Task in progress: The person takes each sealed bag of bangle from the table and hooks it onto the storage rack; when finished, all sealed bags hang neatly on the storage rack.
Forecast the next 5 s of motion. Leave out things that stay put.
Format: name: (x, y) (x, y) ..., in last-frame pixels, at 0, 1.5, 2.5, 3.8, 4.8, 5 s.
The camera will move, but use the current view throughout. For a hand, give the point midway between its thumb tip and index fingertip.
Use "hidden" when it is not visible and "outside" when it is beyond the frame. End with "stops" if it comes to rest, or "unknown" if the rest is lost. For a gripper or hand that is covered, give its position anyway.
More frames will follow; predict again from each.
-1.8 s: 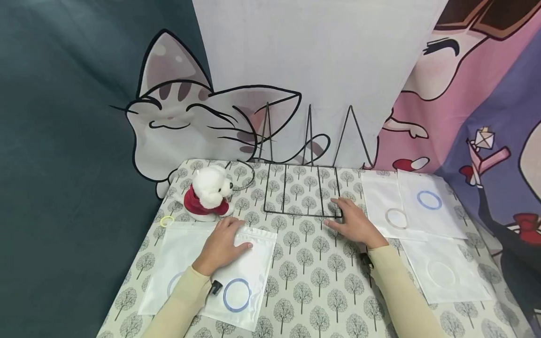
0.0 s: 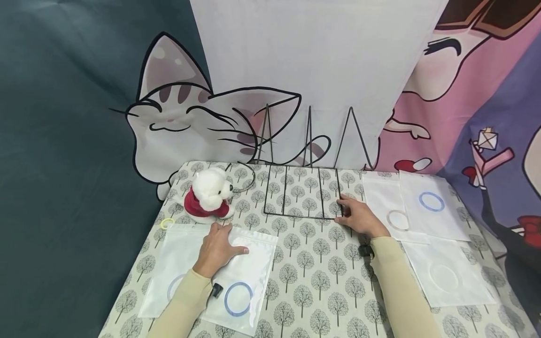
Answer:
clear bag with blue bangle: (242, 280) (242, 279) (265, 225) (258, 175) (270, 148) (269, 144)
left hand: (238, 238) (240, 235) (251, 198) (247, 149) (253, 123) (254, 119)

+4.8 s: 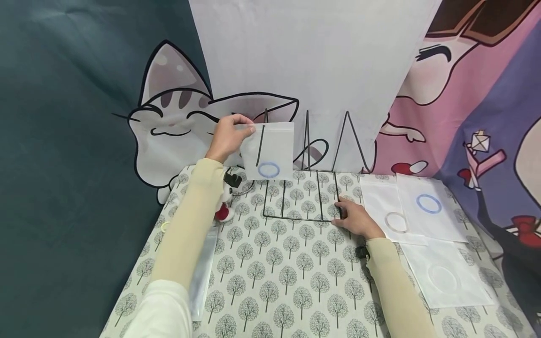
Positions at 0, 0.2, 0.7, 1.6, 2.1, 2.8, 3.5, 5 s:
clear bag with lavender bangle: (201, 275) (201, 275) (201, 275) (201, 275) (201, 275) (201, 275) (189, 272) (235, 238)
left hand: (252, 127) (253, 123) (241, 119) (182, 170) (170, 207) (169, 234) (167, 243) (198, 219)

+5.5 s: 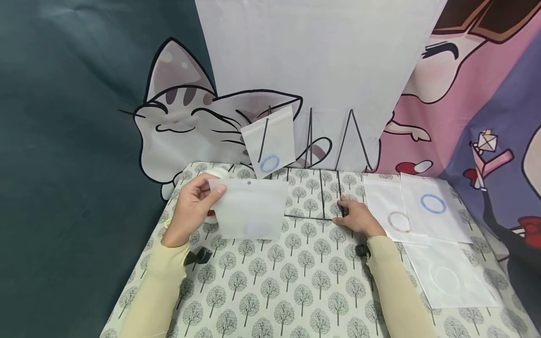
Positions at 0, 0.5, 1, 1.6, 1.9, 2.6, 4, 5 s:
clear bag with lavender bangle: (249, 208) (258, 186) (259, 185) (261, 172) (266, 164) (268, 153) stops
left hand: (222, 187) (233, 166) (235, 161) (240, 148) (242, 141) (242, 132) (274, 198) (272, 204)

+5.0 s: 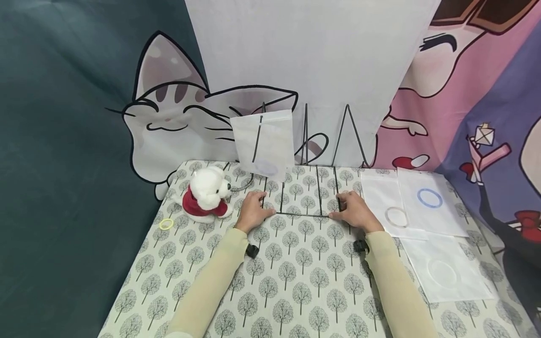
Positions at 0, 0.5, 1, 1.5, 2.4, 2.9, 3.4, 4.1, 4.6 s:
clear bag with bright blue bangle: (431, 202) (431, 202) (431, 202) (431, 202) (431, 202) (420, 204) (417, 209) (397, 216) (376, 216)
right hand: (334, 205) (342, 203) (382, 191) (400, 177) (433, 178) (424, 180) (431, 184) (423, 183) (407, 188)

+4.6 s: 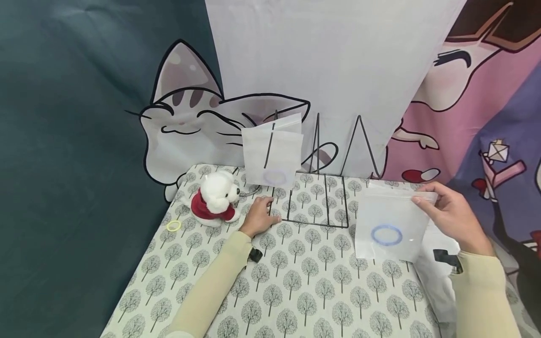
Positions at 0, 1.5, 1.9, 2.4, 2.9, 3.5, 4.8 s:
clear bag with bright blue bangle: (391, 223) (320, 199) (314, 198) (316, 191) (315, 172) (314, 158) (318, 159)
right hand: (417, 199) (340, 177) (335, 174) (336, 165) (334, 147) (334, 137) (391, 173)

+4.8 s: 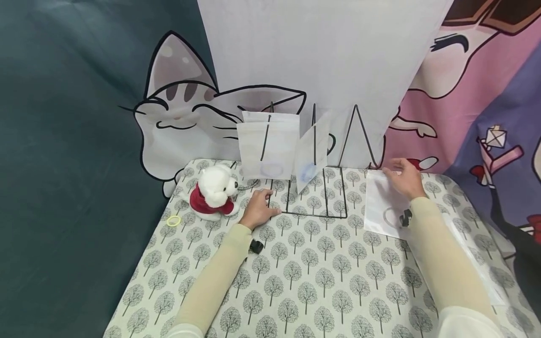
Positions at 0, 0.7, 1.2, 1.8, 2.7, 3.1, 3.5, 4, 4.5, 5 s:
clear bag with gray-brown bangle: (387, 204) (390, 207) (383, 216) (376, 212) (365, 209) (346, 206) (326, 197) (311, 190) (311, 179) (310, 165)
right hand: (388, 164) (400, 184) (398, 184) (397, 181) (381, 187) (364, 179) (342, 174) (329, 163) (328, 145) (328, 131)

